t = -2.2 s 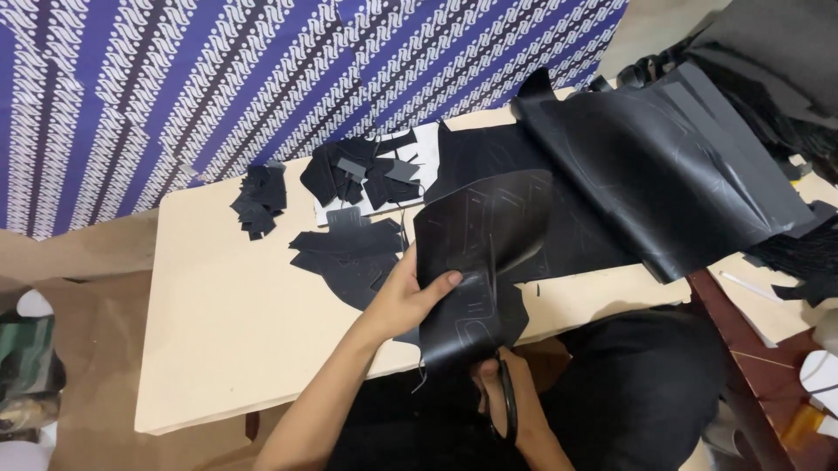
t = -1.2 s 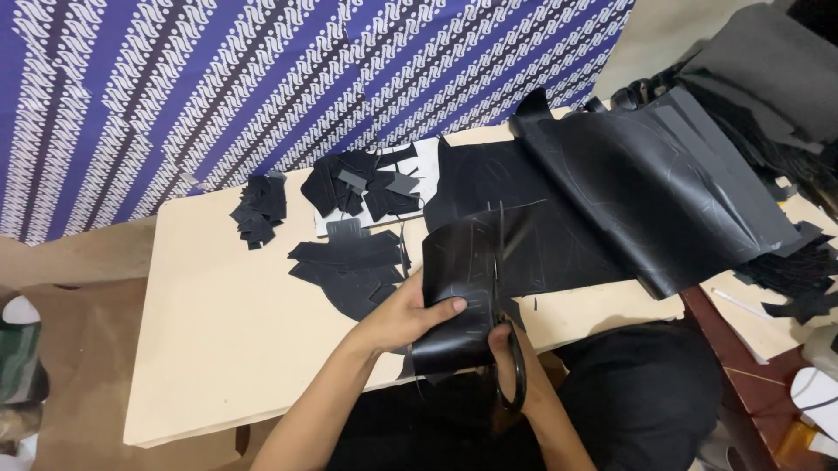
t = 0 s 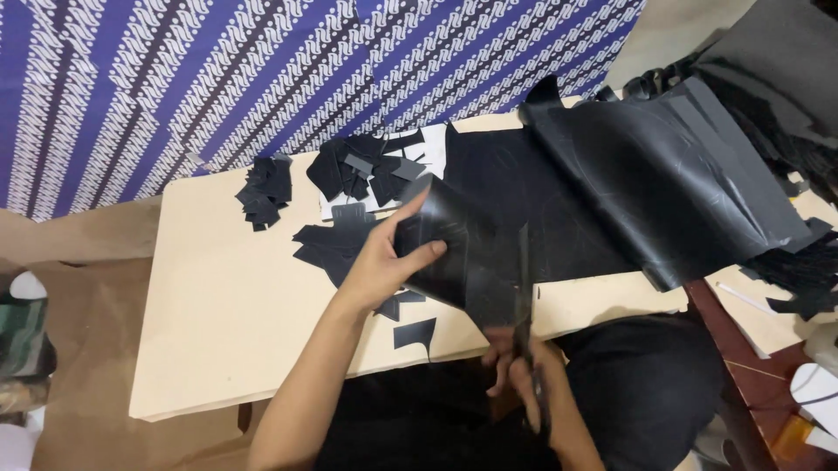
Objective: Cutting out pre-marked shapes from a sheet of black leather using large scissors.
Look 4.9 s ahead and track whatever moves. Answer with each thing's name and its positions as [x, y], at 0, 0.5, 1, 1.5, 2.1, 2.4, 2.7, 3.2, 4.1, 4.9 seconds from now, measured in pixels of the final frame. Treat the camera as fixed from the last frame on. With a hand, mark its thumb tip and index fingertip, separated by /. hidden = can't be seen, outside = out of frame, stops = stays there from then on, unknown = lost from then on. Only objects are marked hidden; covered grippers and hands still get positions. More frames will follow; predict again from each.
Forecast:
large black scissors: [525, 334] [505, 351] [501, 355] [497, 363] [507, 356] [502, 362] [499, 362] [511, 373] [541, 416] [510, 350]
marked black leather piece: [458, 255] [470, 287] [474, 287] [420, 299] [430, 292] [431, 310] [449, 324] [451, 333] [495, 318] [476, 277]
left hand: [444, 246]/[435, 190] [469, 281]/[461, 227] [465, 276]/[463, 255] [442, 290]/[474, 245] [451, 285]/[490, 252] [441, 304]/[491, 275] [452, 323]/[502, 291] [460, 320]/[504, 290] [484, 314]/[500, 254] [466, 274]/[485, 220]
right hand: [490, 316]/[480, 303] [489, 359]/[467, 332] [494, 370]/[476, 374] [510, 386]/[489, 413] [500, 387]/[524, 412] [500, 396]/[523, 421] [494, 396]/[510, 414] [516, 387]/[513, 424] [514, 384]/[503, 438] [493, 332]/[484, 363]

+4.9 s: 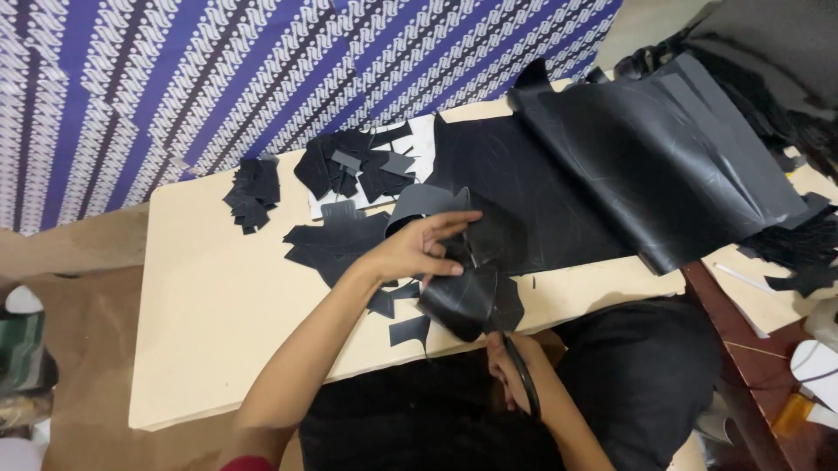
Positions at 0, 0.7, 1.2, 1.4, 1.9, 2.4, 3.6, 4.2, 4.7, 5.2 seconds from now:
large black scissors: [508, 347] [522, 311] [554, 288] [574, 291] [531, 319] [510, 354] [508, 378] [511, 372] [557, 312] [541, 309]
marked black leather piece: [471, 275] [452, 241] [459, 297] [449, 343] [436, 281] [412, 288] [450, 317] [456, 346] [437, 376] [454, 275]
left hand: [461, 272]/[479, 216] [416, 214]/[404, 194] [444, 341]/[443, 313] [390, 349]/[416, 325] [461, 301]/[466, 265] [423, 260]/[418, 245] [462, 302]/[459, 281] [478, 323]/[480, 311] [454, 358]/[464, 353] [463, 292]/[459, 269]
right hand: [491, 329]/[483, 360] [503, 313]/[506, 338] [495, 289]/[516, 290] [504, 300]/[534, 293] [484, 338]/[488, 328] [486, 383]/[478, 360] [490, 396]/[478, 381] [499, 378]/[473, 352] [513, 340]/[509, 350] [486, 324]/[496, 316]

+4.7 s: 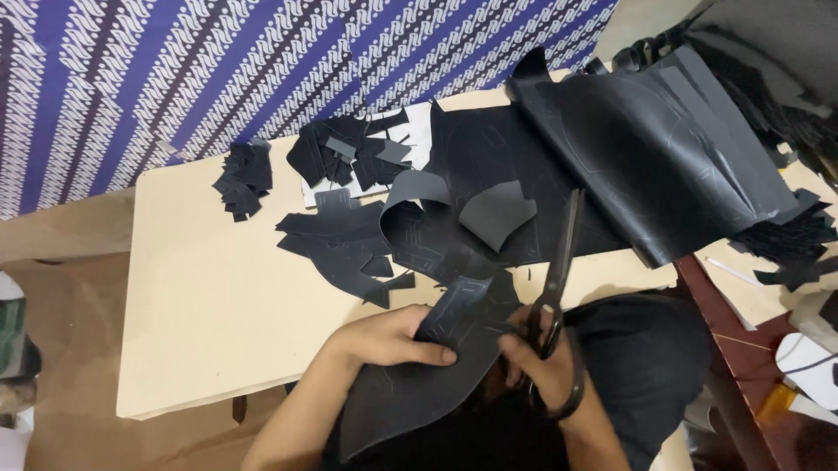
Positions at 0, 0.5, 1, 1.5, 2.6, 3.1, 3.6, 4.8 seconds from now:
large black scissors: [553, 304] [537, 300] [491, 355] [489, 361] [485, 372] stops
marked black leather piece: [432, 366] [450, 265] [433, 236] [444, 254] [451, 250] [452, 253] [463, 268] [468, 251]
left hand: [449, 349]/[459, 344] [459, 283]/[455, 260] [452, 273]/[441, 232] [463, 288]/[453, 247] [441, 267]/[445, 236] [441, 284]/[461, 223] [460, 306]/[484, 243] [464, 308]/[479, 231]
right hand: [508, 331]/[504, 341] [481, 315]/[491, 307] [480, 386]/[471, 373] [491, 408]/[465, 378] [484, 402]/[471, 413] [490, 409]/[475, 425] [507, 413]/[472, 418] [495, 414]/[474, 421]

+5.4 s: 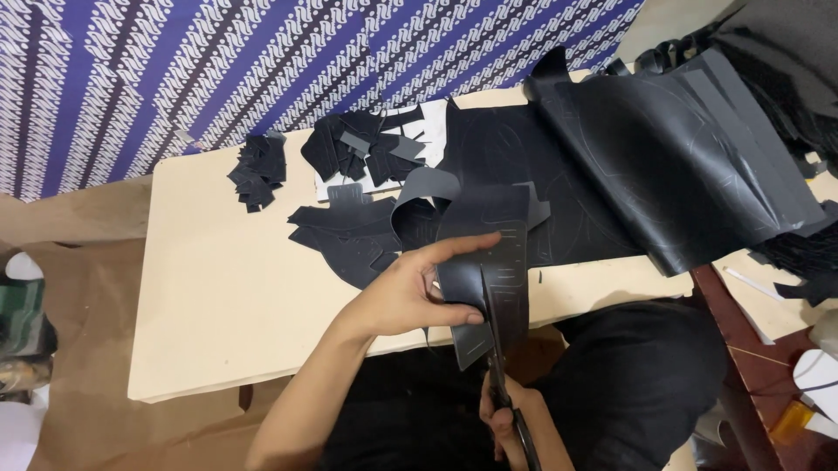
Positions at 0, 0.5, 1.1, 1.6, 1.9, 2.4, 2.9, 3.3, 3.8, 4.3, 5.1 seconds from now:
large black scissors: [499, 373] [510, 396] [518, 386] [518, 380] [513, 360] [506, 357] [501, 349] [506, 352] [511, 350] [501, 351] [501, 353]
marked black leather piece: [487, 268] [483, 273] [478, 268] [478, 270] [483, 275] [467, 273] [470, 273] [472, 276] [459, 284] [467, 292] [443, 265]
left hand: [480, 319]/[495, 241] [472, 303]/[487, 252] [466, 285]/[474, 245] [462, 285]/[466, 255] [468, 297]/[470, 269] [472, 305]/[468, 275] [473, 307]/[464, 270] [473, 311]/[469, 273] [467, 317]/[469, 276] [460, 279]/[451, 248] [464, 279]/[454, 225]
right hand: [501, 406]/[483, 417] [525, 406]/[473, 402] [535, 398]/[493, 405] [534, 391]/[488, 394] [531, 377]/[490, 389] [507, 368]/[475, 376] [496, 363]/[477, 377] [506, 367]/[474, 368] [508, 366]/[475, 369] [500, 375]/[469, 366] [508, 382]/[469, 384]

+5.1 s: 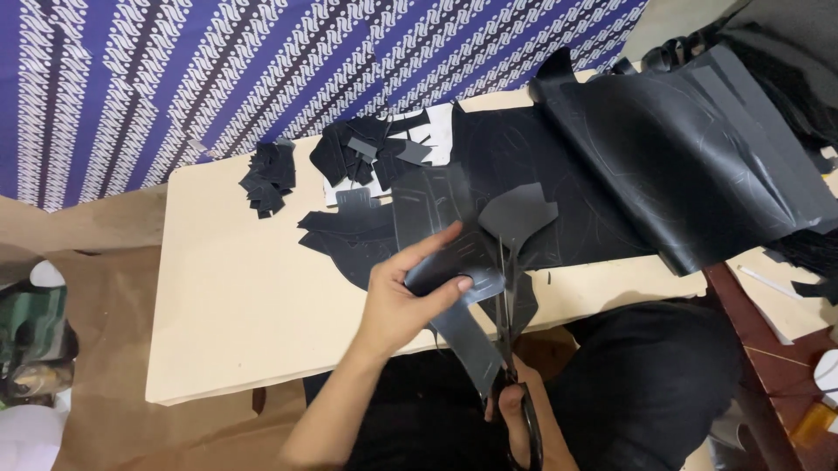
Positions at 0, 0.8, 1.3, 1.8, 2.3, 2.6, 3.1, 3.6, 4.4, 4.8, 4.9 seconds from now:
large black scissors: [508, 356] [502, 352] [507, 356] [511, 353] [511, 348] [511, 339] [510, 343] [505, 350] stops
marked black leather piece: [448, 268] [451, 246] [462, 255] [464, 254] [469, 258] [473, 258] [486, 251] [484, 259] [482, 272] [492, 285] [494, 285]
left hand: [469, 282]/[458, 229] [463, 279]/[466, 222] [477, 293]/[475, 226] [480, 296]/[476, 227] [479, 295]/[478, 218] [479, 297]/[480, 219] [475, 280]/[479, 210] [459, 279]/[500, 220] [463, 290]/[511, 240] [471, 303]/[517, 254] [473, 301]/[516, 249]
right hand: [515, 385]/[477, 387] [499, 390]/[489, 404] [518, 395]/[478, 385] [515, 392]/[491, 399] [521, 385]/[487, 387] [522, 368]/[480, 375] [520, 376]/[481, 376] [514, 388]/[497, 401] [513, 390]/[489, 400] [512, 382]/[495, 403] [514, 382]/[497, 404]

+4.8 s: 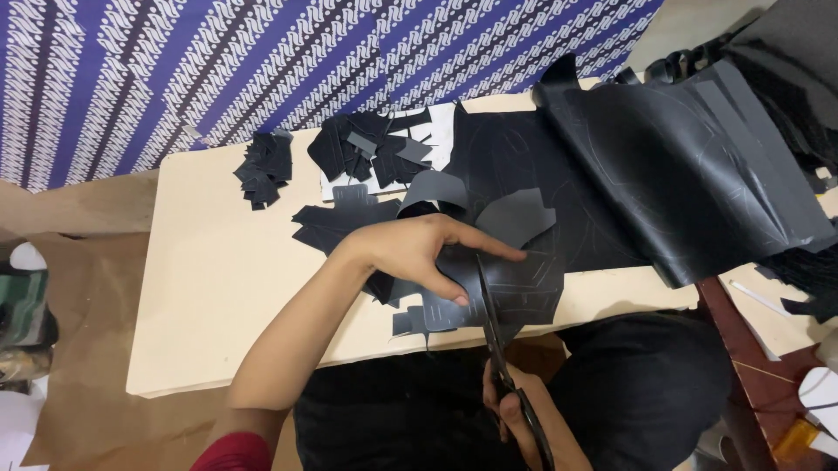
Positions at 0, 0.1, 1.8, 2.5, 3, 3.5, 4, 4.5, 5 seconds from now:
large black scissors: [498, 353] [502, 355] [529, 413] [521, 402] [518, 380] [501, 337] [511, 338] [510, 323] [529, 310]
marked black leather piece: [491, 288] [493, 287] [511, 307] [514, 306] [512, 314] [481, 288] [469, 316] [465, 305] [467, 293]
left hand: [469, 305]/[517, 257] [472, 303]/[517, 253] [502, 296]/[500, 224] [501, 300]/[501, 232] [507, 315]/[506, 248] [490, 251]/[486, 267] [505, 267]/[500, 279] [496, 250]/[494, 265] [426, 243]/[435, 254]
right hand: [507, 386]/[487, 406] [508, 386]/[489, 407] [505, 388]/[485, 417] [491, 369]/[479, 379] [488, 370]/[491, 380] [501, 372]/[478, 378] [516, 374]/[477, 348] [502, 342]/[493, 364] [483, 332]/[491, 325]

